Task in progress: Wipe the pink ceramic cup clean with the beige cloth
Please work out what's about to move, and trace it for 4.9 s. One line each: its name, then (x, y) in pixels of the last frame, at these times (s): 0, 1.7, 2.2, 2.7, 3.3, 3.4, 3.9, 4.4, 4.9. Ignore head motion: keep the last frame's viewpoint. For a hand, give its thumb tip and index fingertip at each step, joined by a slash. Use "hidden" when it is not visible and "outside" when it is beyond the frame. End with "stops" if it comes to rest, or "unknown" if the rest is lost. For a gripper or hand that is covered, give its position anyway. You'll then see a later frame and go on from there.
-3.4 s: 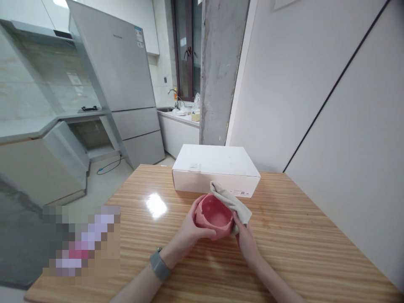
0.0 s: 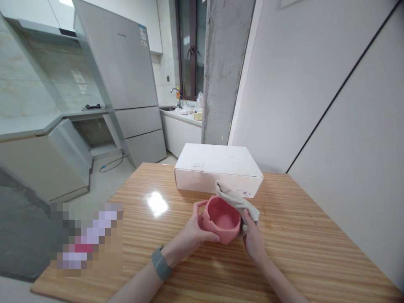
pink ceramic cup: (222, 220) (222, 222) (215, 213) (222, 218) (217, 218) (215, 218) (215, 215) (227, 224) (216, 216)
beige cloth: (240, 204) (239, 204) (235, 206) (241, 203) (232, 198) (233, 200) (236, 204) (233, 192) (236, 200)
left hand: (221, 242)/(212, 200) (221, 243)/(216, 200) (224, 232)/(205, 197) (221, 231)/(212, 199) (212, 217)/(216, 206) (214, 218)/(211, 202) (211, 215)/(202, 194) (224, 246)/(214, 197) (210, 222)/(209, 198)
right hand: (242, 205)/(235, 198) (241, 207)/(235, 199) (235, 214)/(231, 204) (243, 205)/(236, 197) (239, 205)/(224, 200) (238, 206)/(225, 201) (238, 208)/(227, 201) (244, 200)/(230, 202) (242, 204)/(226, 200)

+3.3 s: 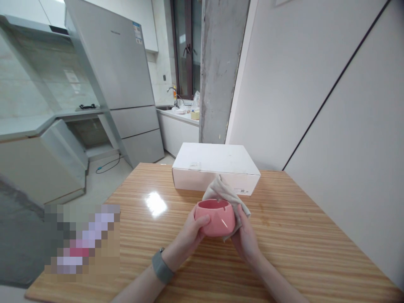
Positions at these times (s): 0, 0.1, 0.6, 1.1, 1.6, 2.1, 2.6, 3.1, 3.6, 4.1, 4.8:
pink ceramic cup: (215, 217) (213, 217) (214, 214) (225, 223) (214, 215) (208, 210) (221, 217) (213, 214) (217, 210) (216, 218) (208, 210)
beige cloth: (230, 196) (231, 198) (233, 202) (231, 190) (233, 199) (230, 204) (233, 192) (232, 199) (237, 200) (231, 197) (230, 206)
left hand: (210, 216)/(214, 205) (212, 216)/(209, 201) (209, 214)/(200, 193) (222, 244)/(212, 196) (208, 221)/(207, 197) (207, 212)/(199, 192) (220, 235)/(209, 195) (215, 228)/(204, 192) (210, 216)/(203, 192) (217, 232)/(207, 195) (195, 202)/(202, 197)
right hand: (237, 203)/(222, 199) (236, 204)/(223, 199) (235, 206)/(225, 199) (242, 198)/(228, 201) (239, 202)/(224, 199) (233, 207)/(223, 201) (242, 198)/(229, 196) (239, 200)/(223, 197) (241, 200)/(227, 195) (239, 201)/(223, 196) (231, 214)/(227, 205)

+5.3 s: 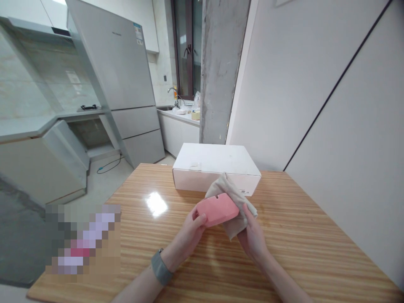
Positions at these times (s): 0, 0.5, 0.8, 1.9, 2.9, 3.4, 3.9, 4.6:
pink ceramic cup: (217, 210) (207, 210) (209, 209) (211, 214) (214, 222) (212, 221) (214, 227) (210, 225)
beige cloth: (237, 202) (234, 204) (233, 205) (230, 206) (234, 207) (235, 207) (233, 206) (227, 207)
left hand: (205, 213)/(213, 202) (200, 208)/(206, 198) (197, 202)/(210, 198) (199, 205)/(208, 197) (207, 216)/(214, 205) (202, 208)/(217, 210) (208, 215)/(218, 210) (204, 209)/(209, 199)

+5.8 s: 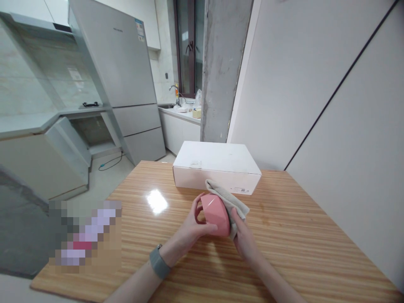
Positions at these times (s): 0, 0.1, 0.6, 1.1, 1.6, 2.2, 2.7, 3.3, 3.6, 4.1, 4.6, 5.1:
beige cloth: (230, 204) (231, 204) (225, 208) (233, 203) (232, 205) (231, 205) (231, 207) (233, 206) (231, 208) (225, 209) (230, 210) (221, 210)
left hand: (217, 226)/(209, 196) (217, 226)/(208, 197) (208, 211)/(209, 198) (219, 232)/(206, 195) (216, 225)/(207, 197) (213, 222)/(207, 194) (214, 221)/(204, 196) (216, 226)/(207, 194) (215, 223)/(202, 196) (203, 204)/(207, 196) (214, 221)/(204, 196) (205, 208)/(209, 195)
right hand: (232, 206)/(222, 198) (232, 206)/(222, 199) (227, 216)/(219, 202) (233, 206)/(223, 201) (233, 208)/(222, 202) (232, 211)/(224, 201) (233, 209)/(222, 202) (234, 208)/(225, 202) (234, 209)/(223, 203) (227, 219)/(218, 203) (233, 210)/(224, 202) (226, 223)/(216, 204)

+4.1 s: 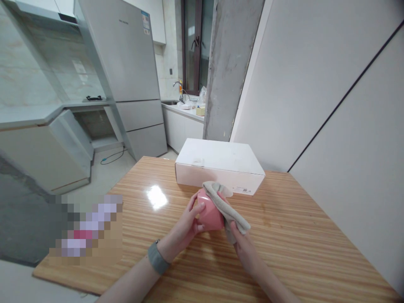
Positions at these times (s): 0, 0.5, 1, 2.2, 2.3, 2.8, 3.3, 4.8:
beige cloth: (227, 209) (233, 209) (224, 209) (231, 209) (236, 209) (227, 212) (229, 212) (227, 208)
left hand: (205, 203)/(209, 194) (216, 220)/(206, 195) (207, 206)/(211, 193) (210, 213)/(207, 191) (215, 222)/(206, 191) (209, 209)/(208, 194) (208, 209)/(212, 193) (198, 199)/(210, 198)
right hand: (229, 219)/(220, 202) (236, 210)/(226, 202) (229, 223)/(219, 203) (235, 217)/(223, 205) (239, 211)/(228, 204) (230, 225)/(219, 204) (235, 221)/(222, 208) (227, 210)/(219, 201)

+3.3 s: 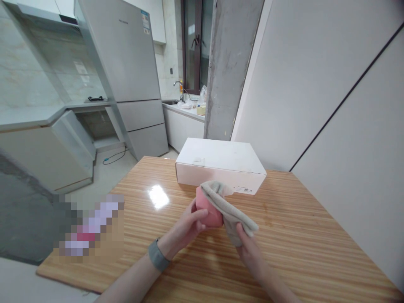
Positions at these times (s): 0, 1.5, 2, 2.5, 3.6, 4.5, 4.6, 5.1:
beige cloth: (230, 212) (227, 208) (227, 214) (234, 214) (239, 217) (231, 216) (231, 216) (226, 226)
left hand: (208, 209)/(213, 193) (198, 199)/(211, 198) (204, 200)/(207, 196) (215, 219)/(207, 191) (191, 190)/(209, 195) (215, 217)/(198, 184) stops
right hand: (235, 221)/(222, 208) (227, 210)/(219, 200) (229, 212)/(217, 209) (238, 204)/(224, 204) (252, 201)/(240, 198) (237, 202)/(224, 199) (238, 202)/(225, 198) (230, 204)/(222, 200)

